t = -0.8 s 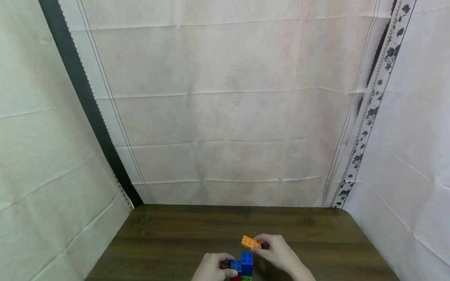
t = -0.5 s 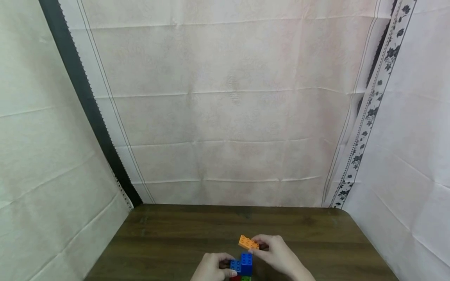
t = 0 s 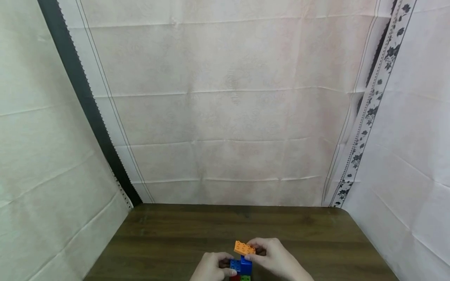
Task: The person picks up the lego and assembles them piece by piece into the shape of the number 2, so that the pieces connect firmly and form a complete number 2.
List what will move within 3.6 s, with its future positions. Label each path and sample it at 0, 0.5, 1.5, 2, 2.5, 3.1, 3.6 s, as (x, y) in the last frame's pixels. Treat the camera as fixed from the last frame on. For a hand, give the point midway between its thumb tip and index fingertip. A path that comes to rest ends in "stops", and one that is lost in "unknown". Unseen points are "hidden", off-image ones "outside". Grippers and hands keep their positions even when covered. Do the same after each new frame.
right hand: (244, 252) (243, 256) (241, 258) (240, 259) stops

